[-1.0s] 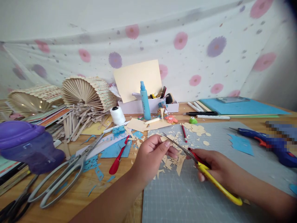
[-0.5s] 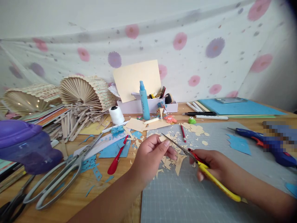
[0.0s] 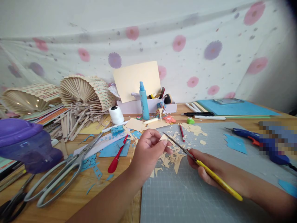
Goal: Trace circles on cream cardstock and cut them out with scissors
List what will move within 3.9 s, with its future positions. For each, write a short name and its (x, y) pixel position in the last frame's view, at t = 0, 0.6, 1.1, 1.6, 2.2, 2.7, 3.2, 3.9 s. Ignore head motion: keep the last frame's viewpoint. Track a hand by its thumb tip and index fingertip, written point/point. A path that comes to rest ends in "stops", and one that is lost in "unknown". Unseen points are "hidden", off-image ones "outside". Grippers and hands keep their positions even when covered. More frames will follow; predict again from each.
yellow-handled scissors: (199, 162) (198, 164) (200, 159) (198, 155) (197, 162) stops
small cream cardstock circle: (164, 139) (164, 141) (168, 143) (163, 136) (164, 139) (164, 140) (164, 139) (166, 141)
left hand: (167, 140)/(160, 140) (168, 141)/(160, 139) (168, 138)/(166, 141) (165, 138)/(161, 133) (167, 140)/(164, 142) (168, 141)/(162, 142) (167, 140)/(163, 141) (168, 141)/(163, 143)
right hand: (195, 172)/(190, 170) (197, 175)/(197, 173) (195, 167)/(200, 168) (192, 166)/(192, 167) (192, 171)/(190, 173) (191, 170)/(197, 172) (194, 173)/(197, 173) (194, 173)/(199, 174)

